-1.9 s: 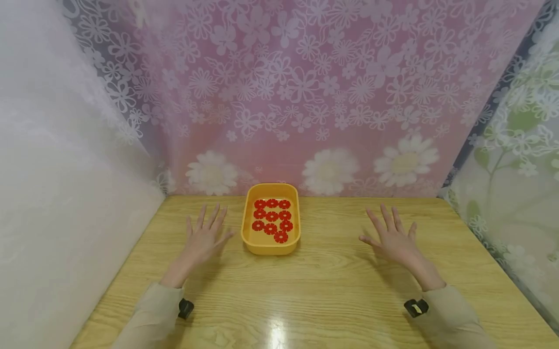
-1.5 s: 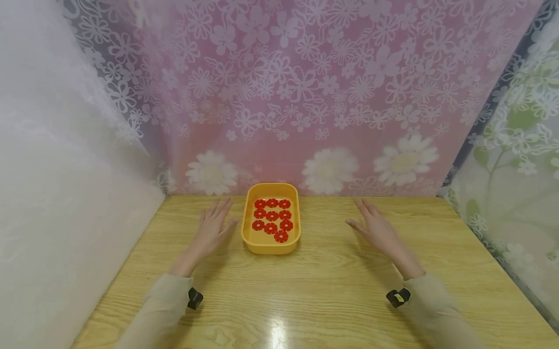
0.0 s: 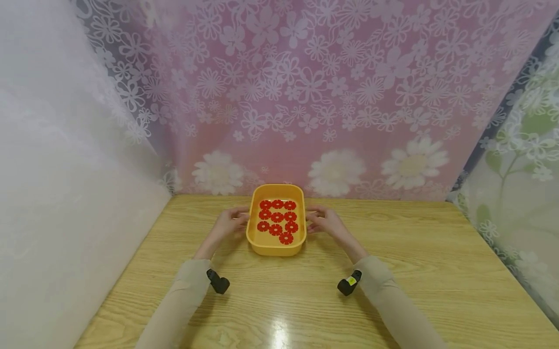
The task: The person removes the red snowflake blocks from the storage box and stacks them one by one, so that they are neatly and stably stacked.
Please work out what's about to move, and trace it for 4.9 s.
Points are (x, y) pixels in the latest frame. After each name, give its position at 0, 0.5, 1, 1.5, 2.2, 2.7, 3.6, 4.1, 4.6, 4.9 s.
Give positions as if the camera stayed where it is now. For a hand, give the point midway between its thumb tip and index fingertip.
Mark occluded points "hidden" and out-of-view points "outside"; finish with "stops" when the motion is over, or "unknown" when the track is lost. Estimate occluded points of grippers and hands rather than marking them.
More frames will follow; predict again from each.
yellow plastic storage box: (276, 220) (277, 220) (276, 221) (278, 224) (280, 226) (282, 230) (287, 234) (289, 239) (290, 243) (291, 244)
left hand: (258, 213) (259, 213) (259, 215) (259, 217) (261, 220) (263, 222) (267, 228) (268, 232) (269, 236) (269, 238)
right hand: (315, 212) (313, 213) (314, 214) (315, 217) (317, 219) (320, 222) (326, 228) (327, 232) (329, 235) (330, 236)

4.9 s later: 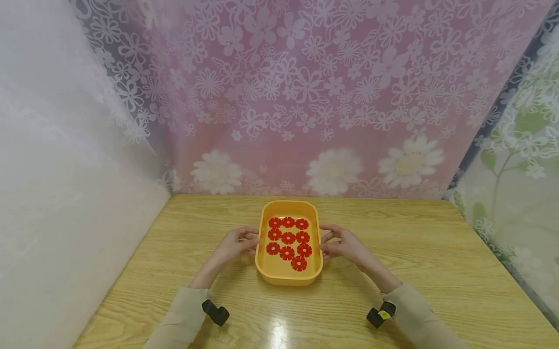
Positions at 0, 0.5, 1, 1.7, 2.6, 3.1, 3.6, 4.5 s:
right hand: (327, 234) (328, 238) (329, 242) (329, 243) (330, 244) (333, 235) (323, 227) (294, 244)

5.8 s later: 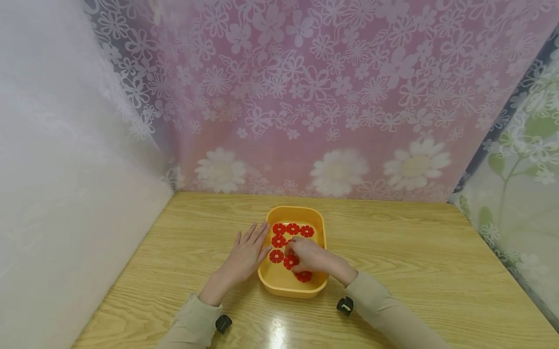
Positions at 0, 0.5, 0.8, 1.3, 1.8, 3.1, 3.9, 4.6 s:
red snowflake block: (291, 262) (292, 261) (292, 260) (292, 248) (306, 240) (363, 232) (368, 243) (366, 250)
right hand: (299, 263) (299, 264) (299, 263) (297, 250) (306, 242) (367, 232) (372, 244) (370, 252)

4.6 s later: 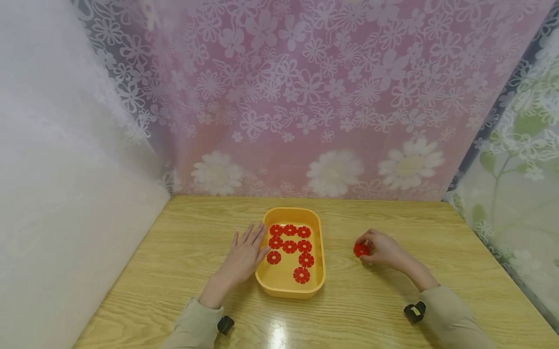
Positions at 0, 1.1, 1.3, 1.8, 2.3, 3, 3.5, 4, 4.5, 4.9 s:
right hand: (366, 251) (366, 228) (365, 223) (351, 222) (327, 220) (297, 232) (294, 242) (296, 247) (296, 248) (294, 243)

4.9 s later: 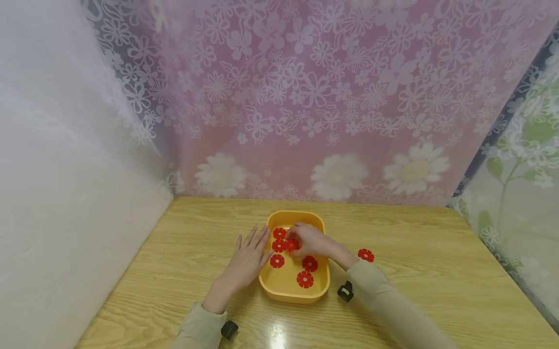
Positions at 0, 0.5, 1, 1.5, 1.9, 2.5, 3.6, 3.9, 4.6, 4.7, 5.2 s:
red snowflake block: (292, 244) (300, 243) (319, 238) (344, 237) (364, 239) (370, 248) (366, 253) stops
right hand: (298, 247) (305, 246) (324, 240) (350, 238) (368, 240) (375, 249) (371, 255) (371, 252) (371, 228) (367, 227) (331, 230)

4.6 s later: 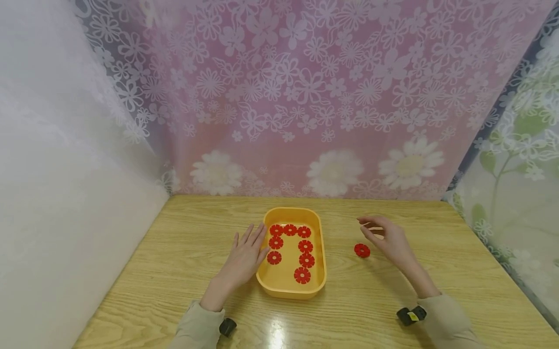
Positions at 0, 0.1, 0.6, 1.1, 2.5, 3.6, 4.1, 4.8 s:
red snowflake block: (302, 275) (302, 275) (302, 275) (302, 275) (301, 276) (301, 243) (326, 233) (361, 235)
right hand: (367, 224) (363, 223) (327, 226) (301, 253) (308, 278) (307, 246) (332, 234) (366, 236)

